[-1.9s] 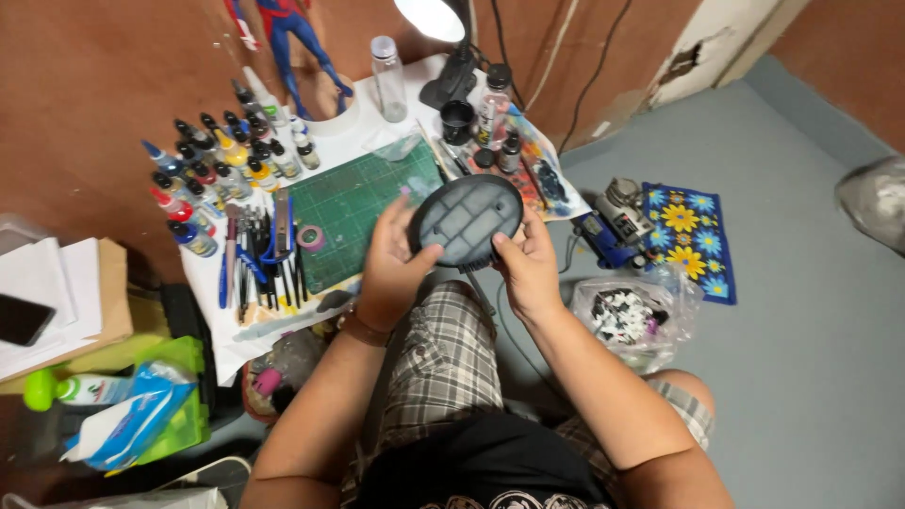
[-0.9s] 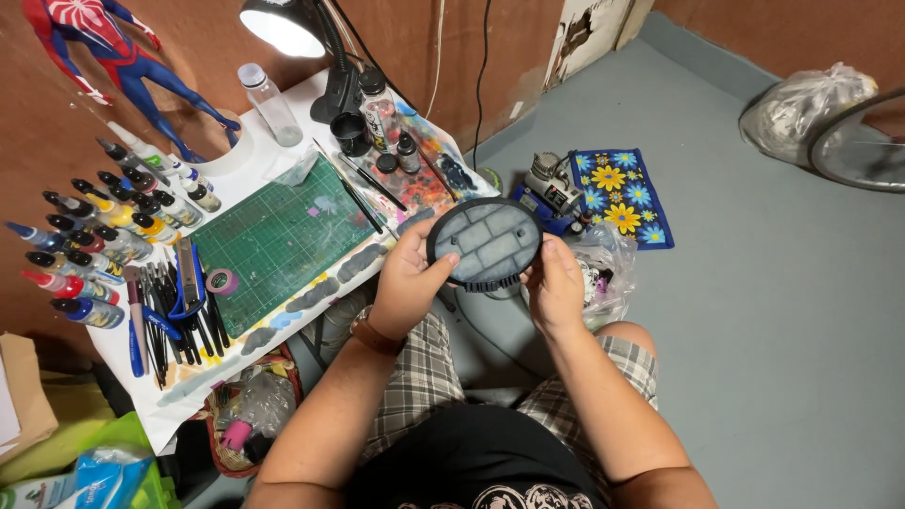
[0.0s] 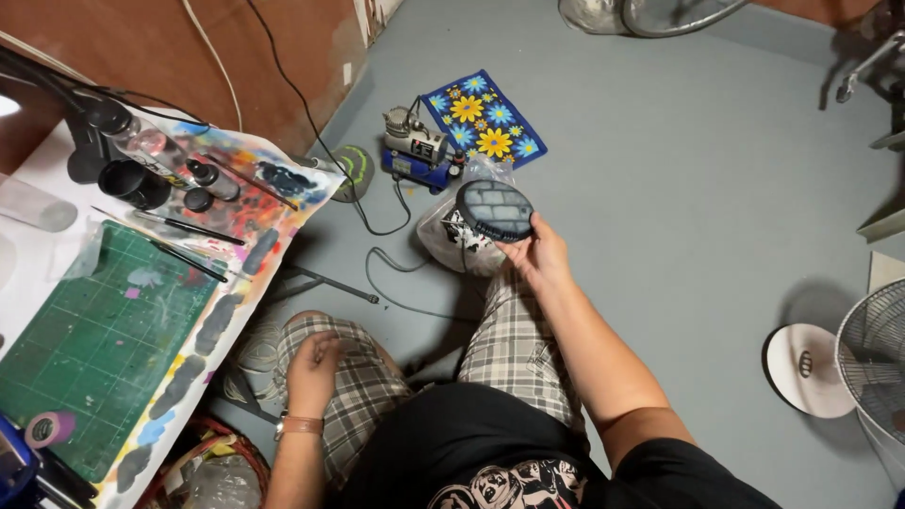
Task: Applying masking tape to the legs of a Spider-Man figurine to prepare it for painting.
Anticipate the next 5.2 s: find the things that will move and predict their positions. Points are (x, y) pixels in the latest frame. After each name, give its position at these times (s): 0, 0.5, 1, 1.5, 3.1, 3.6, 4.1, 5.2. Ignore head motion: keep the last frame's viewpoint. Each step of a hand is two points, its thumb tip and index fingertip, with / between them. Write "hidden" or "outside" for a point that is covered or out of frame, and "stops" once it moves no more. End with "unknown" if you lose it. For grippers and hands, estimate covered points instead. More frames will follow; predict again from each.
oval grey stone-pattern display base: (495, 209) (506, 204) (401, 304) (312, 367) (101, 334) stops
left hand: (335, 343)/(334, 334) (340, 342)/(338, 335) (355, 369)/(327, 332) (357, 403)/(291, 338) unknown
right hand: (534, 212)/(517, 214) (536, 212)/(530, 214) (439, 278)/(438, 279) (345, 327)/(339, 323) (411, 288)/(407, 289) (411, 292)/(407, 297) (402, 293)/(399, 296) (401, 291)/(397, 295)

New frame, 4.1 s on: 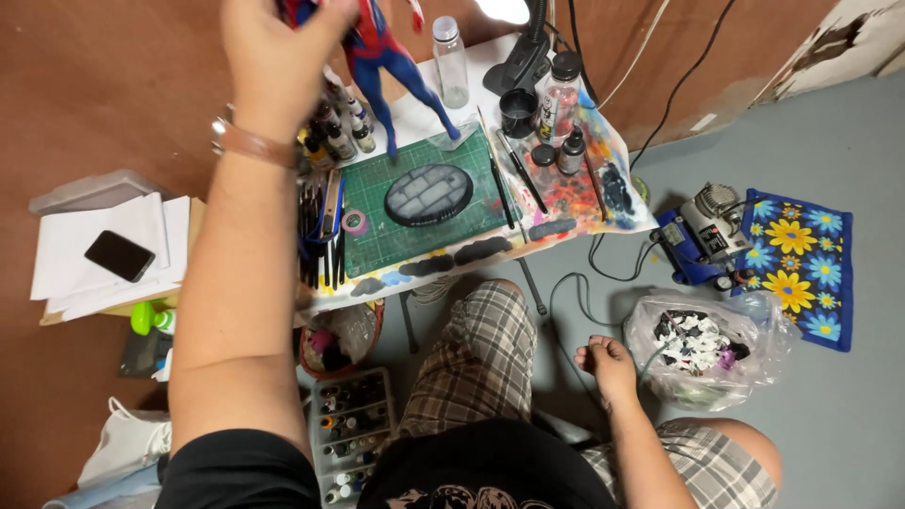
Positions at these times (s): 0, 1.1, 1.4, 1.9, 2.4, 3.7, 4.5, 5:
Spider-Man figurine: (373, 49) (384, 116) (384, 114) (387, 113) (389, 116) (236, 84) (250, 94) (250, 97)
left hand: outside (382, 91)/(354, 60) (383, 87)/(354, 62) (387, 85)/(357, 56) (389, 91)/(360, 65) (173, 54)/(206, 62) (189, 67)/(214, 68) (194, 72)/(218, 74)

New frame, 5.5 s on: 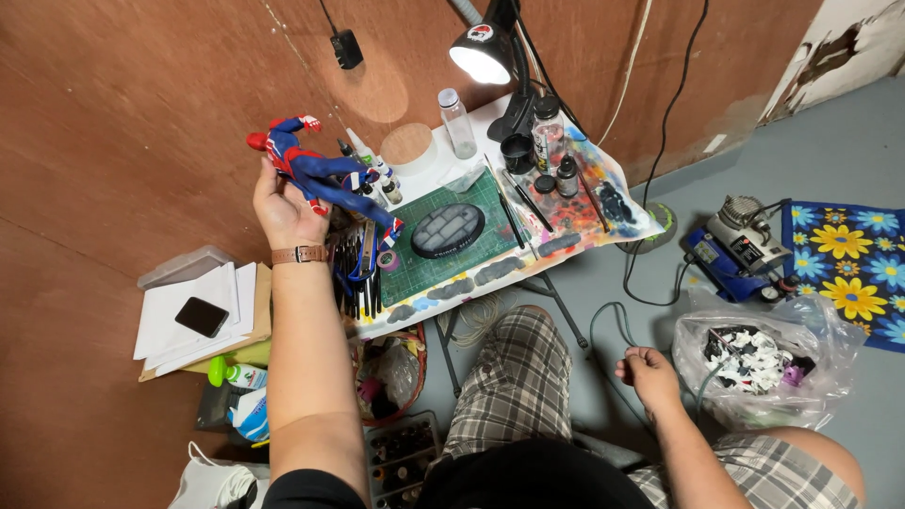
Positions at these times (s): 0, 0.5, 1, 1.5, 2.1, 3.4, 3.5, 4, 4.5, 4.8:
oval grey stone-pattern display base: (447, 230) (447, 230) (447, 230) (447, 230) (447, 230) (443, 233) (446, 231) (412, 195) (407, 138) (406, 139)
Spider-Man figurine: (307, 168) (288, 231) (364, 293) (441, 323) (440, 377) (429, 382) (426, 377) (422, 371) stops
left hand: (268, 156)/(281, 155) (234, 227)/(259, 215) (320, 281)/(354, 267) (409, 324)/(383, 283) (442, 365)/(441, 335) (428, 375)/(438, 361) (425, 371)/(436, 359) (423, 362)/(442, 360) (412, 360)/(436, 368) (413, 358)/(441, 366)
right hand: (632, 354)/(625, 354) (510, 321)/(509, 296) (429, 333)/(429, 289) (509, 381)/(517, 359) (464, 421)/(469, 382) (451, 258)/(446, 240) (452, 258)/(448, 242) (413, 218)/(413, 206) (415, 153)/(412, 147) (413, 158)/(407, 147)

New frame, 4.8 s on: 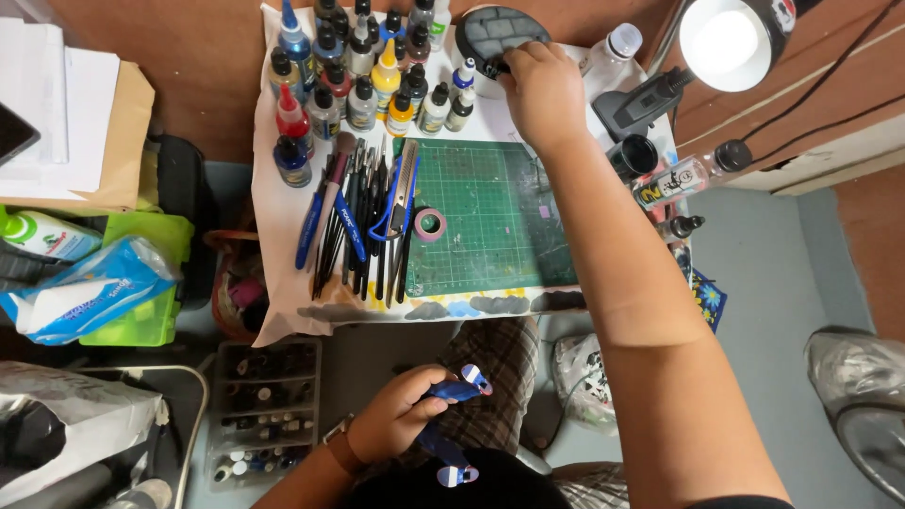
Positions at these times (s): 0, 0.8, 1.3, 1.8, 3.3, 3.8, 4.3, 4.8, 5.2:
oval grey stone-pattern display base: (502, 37) hidden hidden hidden hidden hidden hidden (659, 207) hidden
Spider-Man figurine: (443, 410) (595, 464) (572, 477) (588, 490) (505, 459) outside stops
roll of purple masking tape: (428, 223) (428, 223) (428, 223) (428, 223) (428, 223) (428, 223) (472, 241) (672, 473) (677, 482)
left hand: (444, 394)/(458, 396) (543, 432)/(552, 404) (599, 451)/(589, 444) (616, 469)/(613, 460) (526, 429)/(527, 406) (490, 332)/(495, 334) (478, 273)/(472, 267) (676, 504)/(682, 502) (675, 499)/outside

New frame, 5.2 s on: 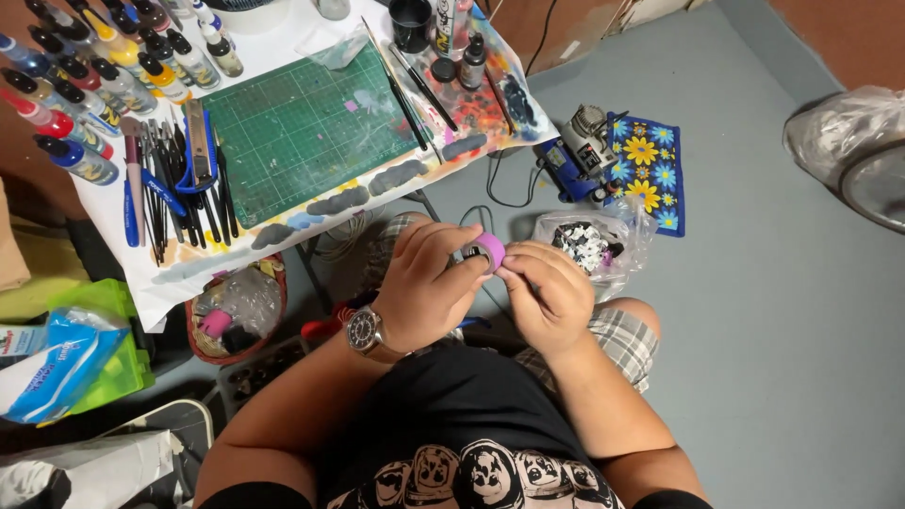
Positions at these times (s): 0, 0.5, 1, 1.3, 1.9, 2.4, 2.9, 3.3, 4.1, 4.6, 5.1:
roll of purple masking tape: (486, 253) (488, 253) (492, 253) (495, 251) (497, 252) (501, 254) (501, 253) (489, 254) hidden hidden (422, 225)
strip of purple masking tape: hidden hidden hidden hidden hidden hidden hidden (512, 254) (516, 256) (503, 262) (530, 270)
left hand: (488, 267)/(485, 264) (490, 266)/(484, 262) (494, 265)/(490, 263) (498, 265)/(490, 260) (498, 265)/(496, 263) (504, 270)/(497, 264) (508, 266)/(494, 260) (496, 266)/(486, 258) (495, 256)/(480, 262) (496, 266)/(484, 266) (434, 218)/(429, 228)
right hand: (496, 265)/(502, 263) (501, 264)/(507, 255) (508, 261)/(510, 259) (520, 264)/(514, 268) (513, 262)/(517, 259) (527, 266)/(527, 259) (522, 259)/(521, 262) (531, 247)/(528, 255) (541, 257)/(534, 262) (497, 269)/(500, 258) (496, 326)/(494, 319)

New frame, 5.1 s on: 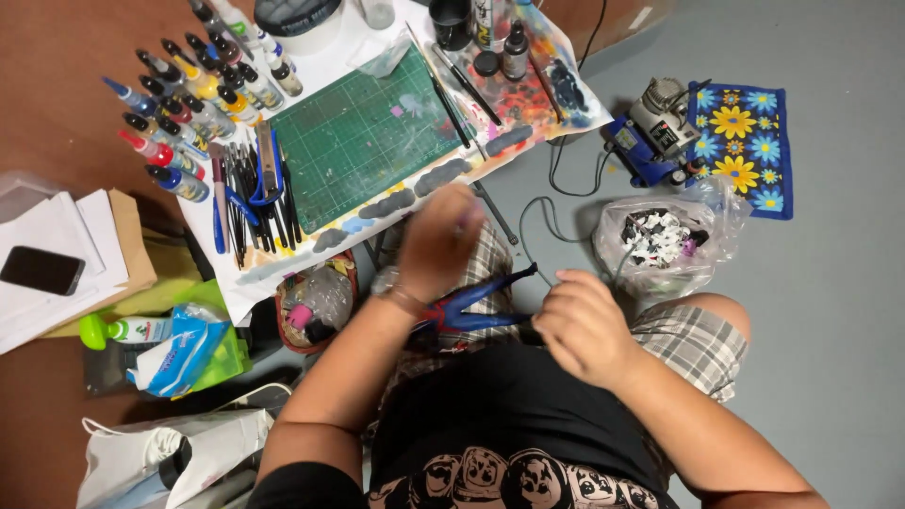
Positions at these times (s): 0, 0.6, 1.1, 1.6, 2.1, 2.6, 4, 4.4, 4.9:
Spider-Man figurine: (450, 311) (450, 311) (494, 287) (437, 381) (443, 345) (461, 339) (476, 333) stops
roll of purple masking tape: (465, 215) (363, 137) stops
strip of purple masking tape: (581, 259) (613, 266) (620, 292) (637, 287) (593, 310) (592, 311) (590, 301) stops
left hand: (476, 208)/(472, 218) (488, 253)/(482, 229) (494, 275)/(491, 255) (508, 301)/(530, 297) (525, 291)/(543, 288) (520, 288)/(544, 290) (532, 289)/(546, 286) stops
right hand: (539, 320)/(537, 312) (609, 270)/(618, 253) (621, 287)/(624, 278) (642, 290)/(650, 274) (593, 314)/(616, 272) (597, 307)/(602, 296) (595, 296)/(599, 288) stops

